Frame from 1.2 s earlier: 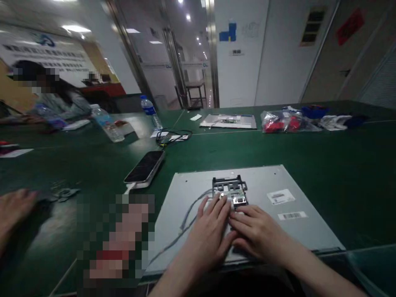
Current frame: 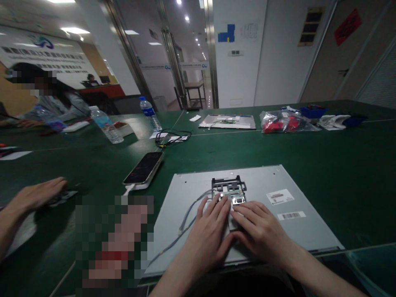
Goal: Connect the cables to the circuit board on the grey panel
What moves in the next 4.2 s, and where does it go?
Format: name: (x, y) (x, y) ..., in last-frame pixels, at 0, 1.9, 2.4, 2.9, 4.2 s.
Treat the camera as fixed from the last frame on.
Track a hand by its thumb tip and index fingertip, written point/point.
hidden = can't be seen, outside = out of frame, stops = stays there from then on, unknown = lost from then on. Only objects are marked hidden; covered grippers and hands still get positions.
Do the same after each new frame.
grey wire cable: (184, 224) (176, 241) (177, 239) (178, 238) (184, 227)
left hand: (235, 232)/(234, 202) (212, 214)/(213, 218) (212, 217)/(214, 217) (214, 217)/(217, 219) (230, 226)/(236, 206)

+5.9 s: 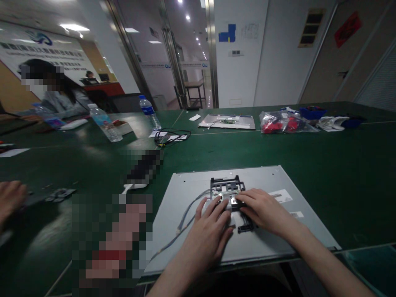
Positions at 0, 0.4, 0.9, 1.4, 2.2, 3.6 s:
flat grey ribbon cable: (233, 217) (233, 217) (232, 217) (227, 204) (227, 207) (226, 220)
left hand: (232, 228)/(234, 218) (232, 228)/(235, 216) (232, 229)/(234, 218) (232, 229)/(233, 216) (231, 231)/(235, 229) (211, 268)/(212, 282)
right hand: (244, 208)/(234, 201) (244, 208)/(234, 200) (244, 209)/(234, 200) (234, 218)/(224, 203) (233, 217)/(223, 203) (278, 242)/(271, 215)

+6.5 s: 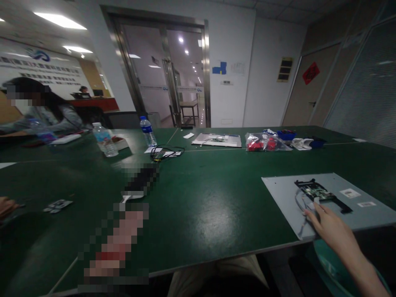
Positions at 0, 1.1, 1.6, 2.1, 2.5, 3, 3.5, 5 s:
grey panel with circuit board: (325, 203) hidden hidden hidden (303, 199) (252, 219) (242, 226) (223, 213)
grey wire cable: (301, 206) (301, 206) (301, 206) (301, 206) (301, 206) (301, 206) (301, 206) (189, 212)
flat grey ribbon cable: (318, 205) (318, 205) (318, 205) (318, 205) (318, 205) (318, 205) (318, 205) (203, 231)

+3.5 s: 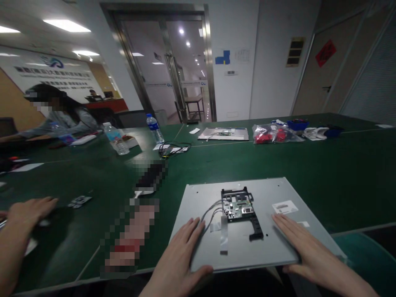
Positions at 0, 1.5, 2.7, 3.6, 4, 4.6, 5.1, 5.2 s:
grey panel with circuit board: (247, 219) (228, 208) stops
grey wire cable: (204, 219) (191, 200) (189, 198) (193, 199) (197, 195) stops
flat grey ribbon cable: (224, 234) (208, 221) (220, 215) stops
left hand: (207, 267)/(204, 222) (206, 219)/(204, 227) (200, 214)/(201, 215) (196, 213)/(197, 214) (200, 199)/(203, 201) (199, 209)/(206, 208) (201, 211)/(207, 204) (201, 211)/(208, 203)
right hand: (287, 268)/(274, 220) (224, 238)/(216, 222) (218, 236)/(215, 230) (222, 234)/(216, 226) stops

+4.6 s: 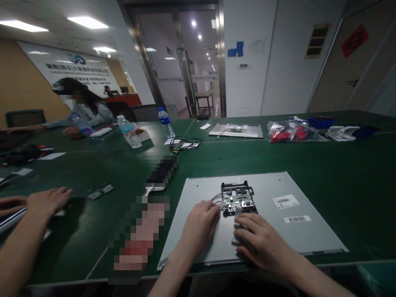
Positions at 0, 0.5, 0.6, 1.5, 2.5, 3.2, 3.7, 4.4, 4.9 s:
grey wire cable: (214, 200) (213, 200) (214, 200) (214, 200) (199, 224) (199, 224) (199, 224) (196, 227) (197, 227)
flat grey ribbon cable: (238, 222) (237, 222) (238, 221) (239, 218) (239, 218) (240, 214) (240, 214) hidden hidden
left hand: (214, 214)/(222, 212) (216, 216)/(222, 208) (216, 216)/(224, 207) (216, 219)/(227, 206) (237, 232)/(240, 233) (244, 243)/(247, 227) (245, 247)/(249, 229) (244, 249)/(246, 234) (245, 249)/(247, 234)
right hand: (241, 247)/(235, 238) (240, 246)/(235, 237) (240, 246)/(234, 236) (241, 246)/(233, 231) (246, 210)/(239, 201) (237, 201)/(237, 204) (237, 199)/(231, 200) (223, 203)/(221, 207) (228, 203)/(223, 208)

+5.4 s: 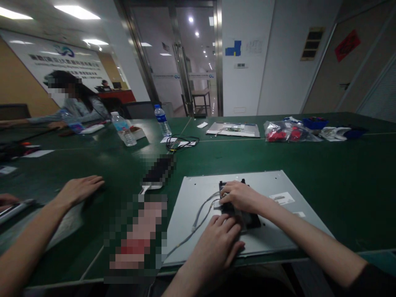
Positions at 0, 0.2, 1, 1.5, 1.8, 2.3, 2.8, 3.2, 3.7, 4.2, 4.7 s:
left hand: (243, 244)/(244, 232) (243, 244)/(245, 232) (243, 245)/(245, 230) (243, 243)/(246, 225) (242, 243)/(246, 224) (243, 244)/(244, 229) (242, 242)/(245, 232) (242, 242)/(244, 234) (243, 245)/(244, 235) (241, 245)/(243, 234) (241, 244)/(245, 231)
right hand: (227, 201)/(220, 206) (228, 200)/(220, 206) (235, 195)/(224, 200) (249, 212)/(240, 209) (248, 216)/(239, 215) (243, 222)/(235, 214) (243, 224)/(234, 211) (242, 225)/(233, 211) (243, 226)/(233, 212) (242, 224)/(232, 212) (243, 223)/(234, 210)

